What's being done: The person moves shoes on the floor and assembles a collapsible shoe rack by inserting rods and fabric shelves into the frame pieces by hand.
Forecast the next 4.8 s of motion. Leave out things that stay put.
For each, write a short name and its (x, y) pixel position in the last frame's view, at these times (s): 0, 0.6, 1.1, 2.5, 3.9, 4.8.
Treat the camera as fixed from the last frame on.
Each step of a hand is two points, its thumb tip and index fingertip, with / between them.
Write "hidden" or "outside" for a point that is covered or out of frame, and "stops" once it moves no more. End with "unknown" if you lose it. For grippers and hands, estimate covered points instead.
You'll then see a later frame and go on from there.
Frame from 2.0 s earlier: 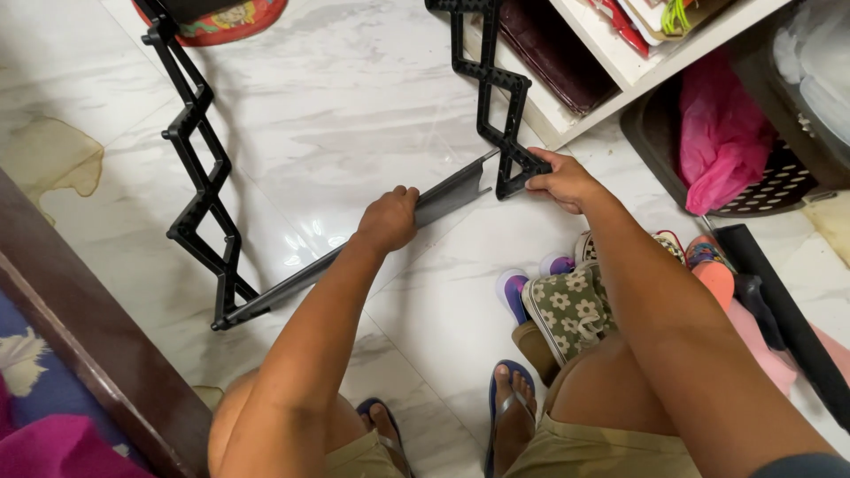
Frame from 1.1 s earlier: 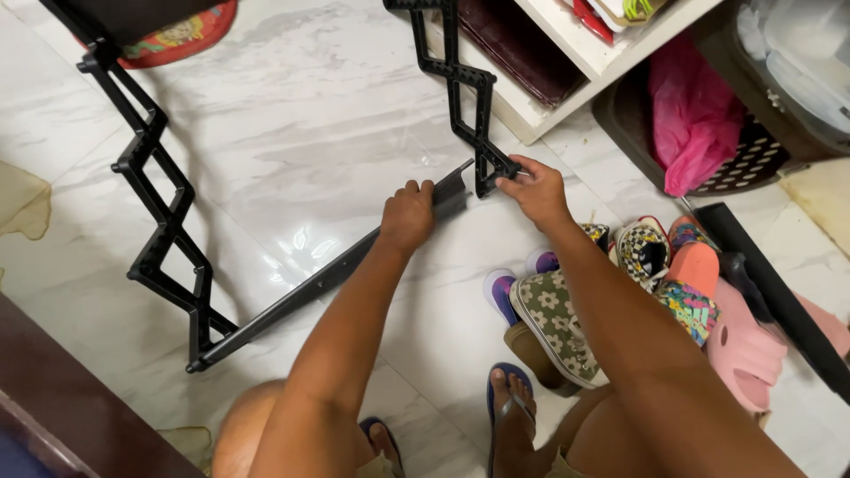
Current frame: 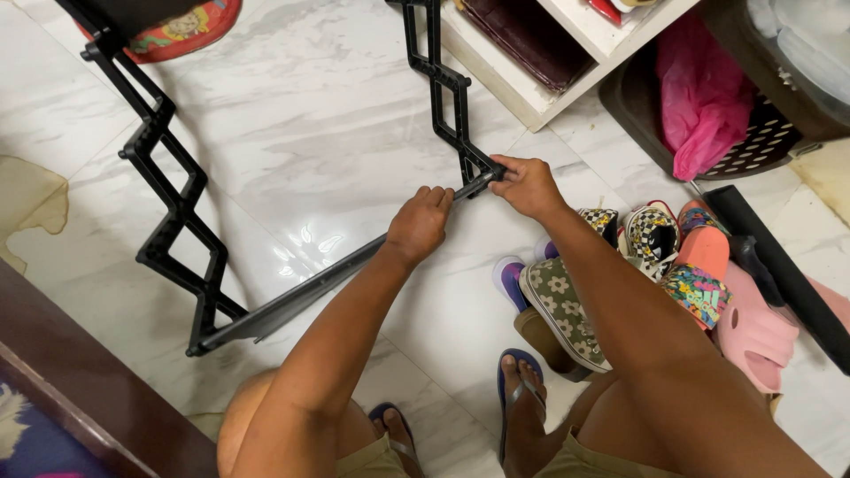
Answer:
black collapsible shoe rack frame: (438, 74) (439, 79) (438, 81) (435, 88) (228, 194) (214, 186)
dark fabric shelf with rods: (345, 268) (343, 262) (325, 273) (313, 280) (435, 201) (430, 199)
left hand: (434, 221)/(448, 195) (472, 258)/(482, 255) (459, 232)/(440, 215) (452, 225)/(453, 219) (300, 287)/(291, 291) (292, 284)/(281, 285)
right hand: (491, 188)/(490, 159) (465, 206)/(473, 191) (461, 215)/(463, 211) (458, 221)/(458, 217) (316, 277)/(315, 277) (309, 269)/(307, 267)

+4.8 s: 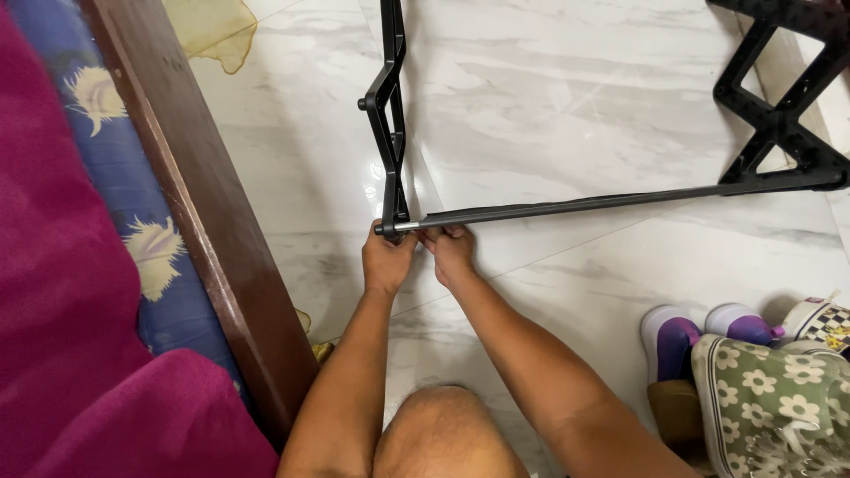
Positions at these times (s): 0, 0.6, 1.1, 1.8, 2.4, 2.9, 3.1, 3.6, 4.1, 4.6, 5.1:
black collapsible shoe rack frame: (385, 101) (397, 88) (394, 80) (394, 73) (396, 75) (403, 78) (406, 82) (416, 76) (416, 79) (415, 82) (415, 87)
dark fabric shelf with rods: (591, 203) (603, 197) (601, 192) (605, 192) (602, 195) (614, 191) (620, 191) (623, 188) (621, 191) (621, 192) (610, 198)
left hand: (415, 234)/(402, 230) (423, 227)/(409, 222) (420, 220)/(408, 214) (420, 219)/(408, 212) (399, 221)/(400, 216) (413, 219)/(416, 215) (413, 219)/(419, 213) (421, 211)/(426, 206) (422, 212)/(427, 209) (425, 215)/(427, 212) (430, 214)/(434, 215)
right hand: (430, 223)/(429, 220) (439, 210)/(438, 209) (436, 208)/(436, 210) (434, 208)/(435, 204) (429, 212)/(435, 205) (439, 212)/(449, 203) (435, 218)/(444, 205) (444, 212)/(453, 200) (445, 208)/(449, 205) (442, 211)/(446, 208) (460, 215)/(461, 213)

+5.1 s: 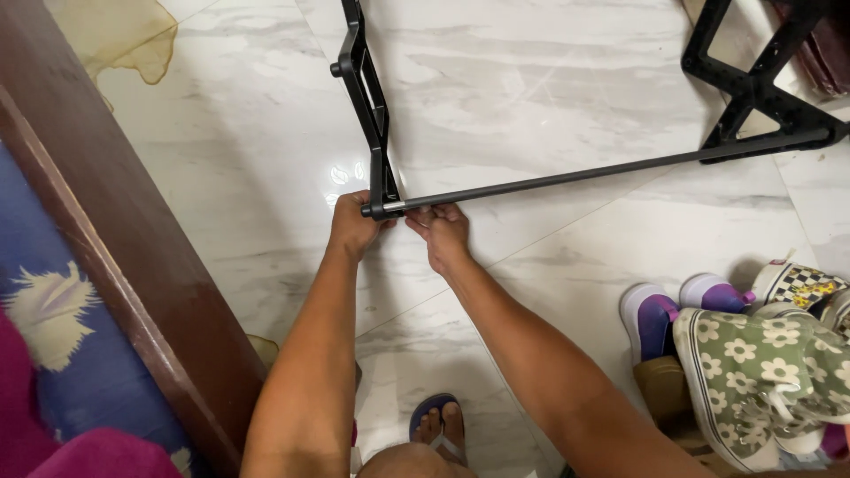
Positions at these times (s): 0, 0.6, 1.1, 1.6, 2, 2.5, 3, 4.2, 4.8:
black collapsible shoe rack frame: (359, 72) (305, 93) (305, 87) (318, 83) (308, 74) (322, 68) (316, 94) (471, 95) (484, 13)
dark fabric shelf with rods: (571, 177) (495, 199) (492, 202) (529, 189) (521, 181) (536, 183) (503, 204) (495, 278) (486, 223)
left hand: (390, 207)/(393, 208) (308, 195)/(329, 200) (290, 180)/(323, 180) (285, 163)/(317, 152) (268, 168)/(300, 156) (297, 157)/(326, 145) (326, 192)/(313, 177) (328, 131)/(300, 124) (264, 54)/(257, 55)
right hand: (422, 205)/(423, 203) (736, 155)/(710, 144) (722, 121)/(688, 101) (779, 78)/(729, 92) (647, 139)/(653, 112) (568, 180)/(562, 170) (650, 190)/(616, 166) (669, 92)/(689, 70) (699, 70)/(705, 42)

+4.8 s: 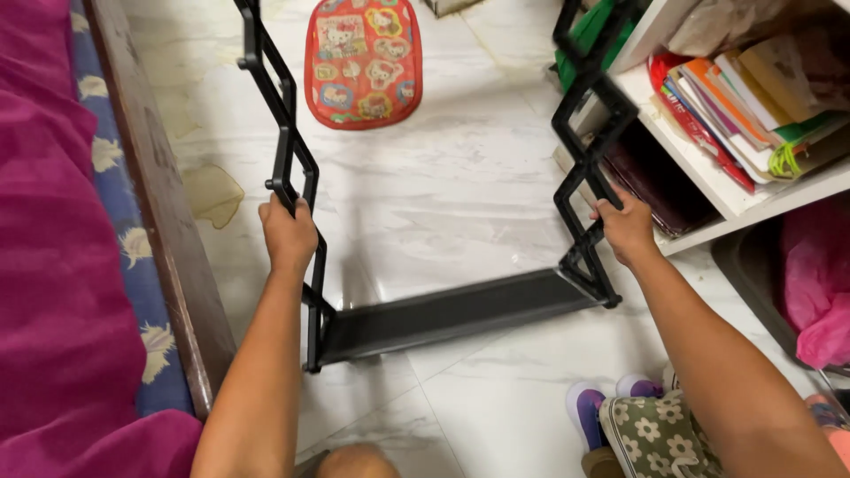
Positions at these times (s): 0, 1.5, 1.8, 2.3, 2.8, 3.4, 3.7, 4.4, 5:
black collapsible shoe rack frame: (445, 173) (439, 142) (428, 157) (441, 145) (470, 141) (488, 141) (494, 137) (618, 28) (618, 28)
dark fabric shelf with rods: (458, 313) (421, 254) (412, 257) (447, 252) (471, 256) (444, 255) (447, 258) (448, 224) (448, 224)
left hand: (301, 200)/(296, 200) (305, 237)/(282, 212) (264, 229)/(262, 231) (288, 210)/(298, 216) (303, 202)/(315, 217) (331, 220)/(321, 226) (344, 233)/(317, 220) (335, 316)/(301, 300) outside
right hand: (597, 201)/(598, 184) (570, 232)/(590, 208) (560, 247)/(570, 228) (594, 250)/(600, 231) (617, 259)/(632, 241) (590, 261)/(629, 231) (576, 292)/(604, 288) (464, 337)/(470, 325) outside

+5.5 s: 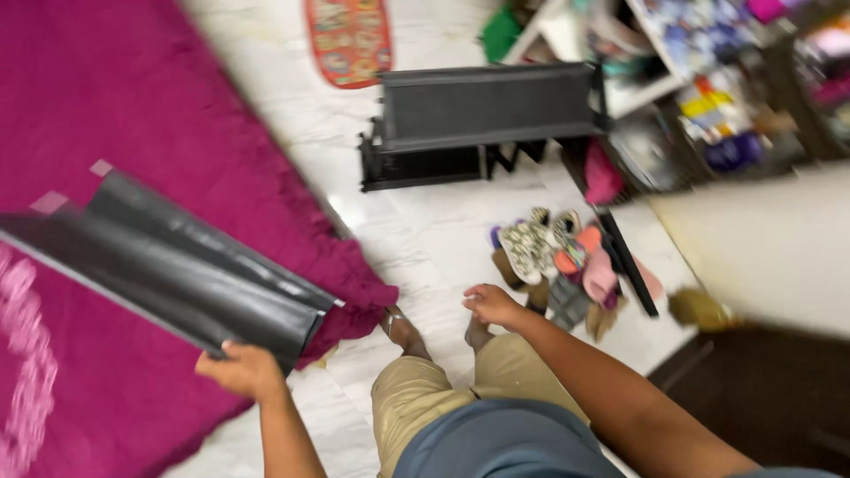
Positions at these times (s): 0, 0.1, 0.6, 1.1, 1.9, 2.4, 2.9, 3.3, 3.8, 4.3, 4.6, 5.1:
dark fabric shelf with rods: (166, 279) (184, 265) (507, 210) (574, 226) (501, 253) (505, 244) (493, 217) (491, 211) (488, 193) (476, 186) (464, 193) (463, 178)
left hand: (223, 340)/(204, 347) (242, 329)/(222, 332) (471, 269)/(462, 249) (537, 230)/(531, 214) (458, 226)/(451, 218) (458, 218)/(455, 211) (443, 200)/(449, 192) (441, 221)/(450, 221) (436, 194)/(441, 184) (434, 183)/(435, 173) (432, 190)/(428, 182) (440, 191)/(427, 188)
right hand: (458, 300)/(457, 295) (463, 298)/(460, 292) (561, 271)/(559, 254) (669, 244)/(655, 236) (591, 256)/(575, 257) (578, 243)/(569, 241) (534, 219)/(526, 213) (545, 203)/(538, 196) (521, 206)/(515, 197) (526, 192)/(522, 187) (522, 186)/(517, 181) (519, 178)/(518, 171)

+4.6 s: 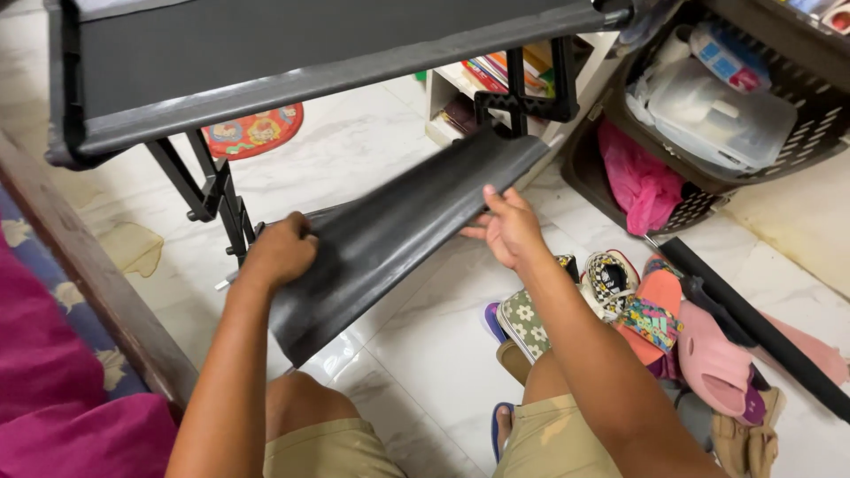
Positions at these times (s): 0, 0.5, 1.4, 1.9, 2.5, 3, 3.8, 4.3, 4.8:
dark fabric shelf with rods: (398, 236) (389, 208) (382, 169) (380, 193) (378, 162) (368, 149) (359, 145) (355, 139) (384, 182)
left hand: (313, 236)/(309, 224) (314, 230)/(298, 233) (307, 167)/(290, 167) (299, 194)/(285, 197) (299, 149)/(284, 155) (298, 128)/(281, 138) (295, 123)/(270, 96) (288, 119)/(266, 110) (311, 174)/(299, 173)
right hand: (490, 187)/(480, 182) (480, 173)/(476, 163) (474, 165)/(473, 166) (495, 170)/(497, 160) (507, 137)/(522, 130) (507, 134)/(512, 134) (590, 71)/(546, 86) (513, 99)/(509, 67) (525, 109)/(525, 84)

